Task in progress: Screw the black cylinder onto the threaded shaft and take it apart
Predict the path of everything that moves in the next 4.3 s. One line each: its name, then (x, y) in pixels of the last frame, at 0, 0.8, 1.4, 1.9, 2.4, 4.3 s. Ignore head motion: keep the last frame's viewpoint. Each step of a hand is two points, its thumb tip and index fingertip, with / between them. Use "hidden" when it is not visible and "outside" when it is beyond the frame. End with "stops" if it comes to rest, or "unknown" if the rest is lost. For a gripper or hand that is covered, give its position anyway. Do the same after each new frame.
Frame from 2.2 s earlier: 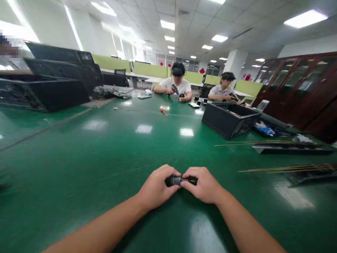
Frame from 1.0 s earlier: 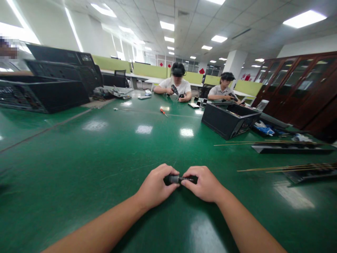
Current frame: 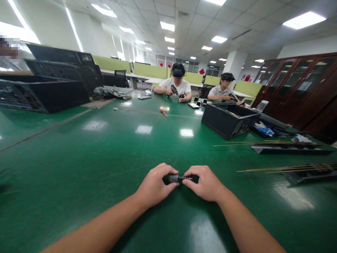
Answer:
metal shaft with gray cylindrical base: (173, 179) (172, 176) (171, 176) (171, 175) (170, 174) (24, 210)
black cylindrical coil spring: (187, 179) (189, 176) (191, 175) (192, 174) (194, 173) (169, 198)
left hand: (175, 183)/(177, 176) (174, 181)/(176, 174) (173, 180)/(175, 173) (173, 179)/(175, 173) (173, 179)/(174, 171) (114, 206)/(116, 186)
right hand: (185, 182)/(184, 181) (187, 179)/(186, 179) (188, 178)/(188, 179) (189, 178)/(189, 178) (191, 177)/(191, 177) (169, 201)/(165, 202)

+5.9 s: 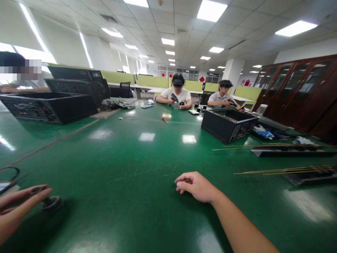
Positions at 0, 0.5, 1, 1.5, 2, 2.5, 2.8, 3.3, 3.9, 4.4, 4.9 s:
metal shaft with gray cylindrical base: (52, 204) (86, 184) (109, 171) (182, 183) (176, 178) (178, 181) stops
black cylindrical coil spring: hidden hidden (107, 167) (190, 184) (185, 178) (187, 183) stops
right hand: (177, 185)/(175, 185) (177, 189)/(174, 187) (182, 187)/(177, 179) (198, 192)/(187, 174) (187, 188)/(184, 171) (188, 187)/(183, 179) (185, 187)/(183, 184) (185, 186)/(184, 185) stops

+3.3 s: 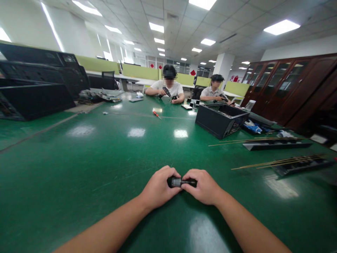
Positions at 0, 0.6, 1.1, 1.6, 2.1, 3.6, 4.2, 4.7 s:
metal shaft with gray cylindrical base: (176, 182) (175, 182) (175, 182) (175, 182) (175, 182) (174, 180) (173, 177) (172, 176)
black cylindrical coil spring: (186, 182) (186, 182) (186, 182) (187, 182) (187, 181) (190, 179) (192, 177) (194, 177)
left hand: (180, 187)/(179, 182) (178, 186)/(179, 182) (177, 187)/(178, 181) (177, 187)/(178, 181) (177, 186)/(178, 180) (177, 184)/(177, 178) (175, 182)/(176, 175) (175, 181)/(175, 174)
right hand: (183, 187)/(182, 185) (184, 186)/(183, 185) (185, 186)/(184, 184) (185, 186)/(184, 184) (185, 185)/(185, 184) (188, 183)/(187, 182) (189, 182)/(188, 180) (190, 181)/(189, 180)

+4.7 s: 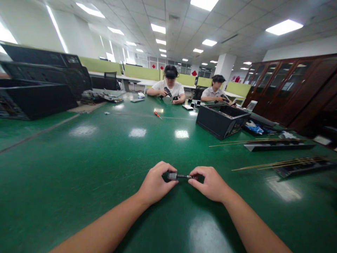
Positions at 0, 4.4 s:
metal shaft with gray cylindrical base: (172, 176) (104, 183)
black cylindrical coil spring: (194, 177) (100, 179)
left hand: (175, 181)/(176, 174) (125, 187)/(121, 170)
right hand: (190, 181)/(189, 181) (187, 193)/(182, 183)

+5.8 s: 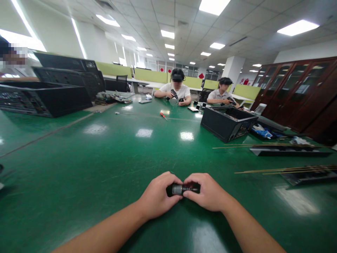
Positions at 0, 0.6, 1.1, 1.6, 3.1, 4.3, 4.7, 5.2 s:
metal shaft with gray cylindrical base: (177, 190) (177, 189) (177, 188) (176, 188) (176, 187) (175, 185) stops
black cylindrical coil spring: (187, 189) (188, 188) (189, 188) (189, 188) (191, 187) (193, 185) stops
left hand: (179, 196)/(182, 187) (179, 195)/(182, 187) (179, 194)/(181, 186) (179, 195)/(181, 186) (178, 193)/(181, 184) (177, 190)/(180, 182) stops
right hand: (186, 194)/(184, 191) (185, 193)/(183, 192) (186, 193)/(184, 192) (186, 193)/(185, 192) (188, 191)/(186, 190) (190, 189)/(189, 188) stops

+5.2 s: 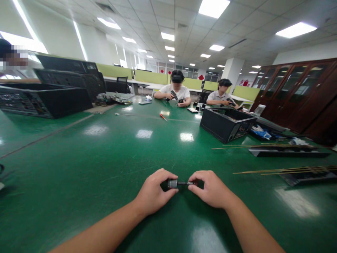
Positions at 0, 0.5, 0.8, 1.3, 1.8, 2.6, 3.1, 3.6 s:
metal shaft with gray cylindrical base: (173, 184) (173, 184) (173, 183) (172, 182) (171, 181) (164, 172) hidden hidden
black cylindrical coil spring: (193, 183) (193, 183) (194, 183) (195, 182) (196, 182) (201, 180) (200, 180) (186, 187)
left hand: (175, 189)/(177, 181) (175, 189)/(177, 180) (174, 189)/(177, 180) (174, 187)/(176, 179) (173, 186)/(176, 177) (170, 176)/(168, 166) unknown
right hand: (190, 188)/(189, 187) (191, 187)/(190, 187) (192, 187)/(190, 186) (192, 186)/(191, 186) (193, 186)/(191, 185) (199, 182)/(197, 182) (198, 183)/(195, 182) (188, 191)/(184, 190)

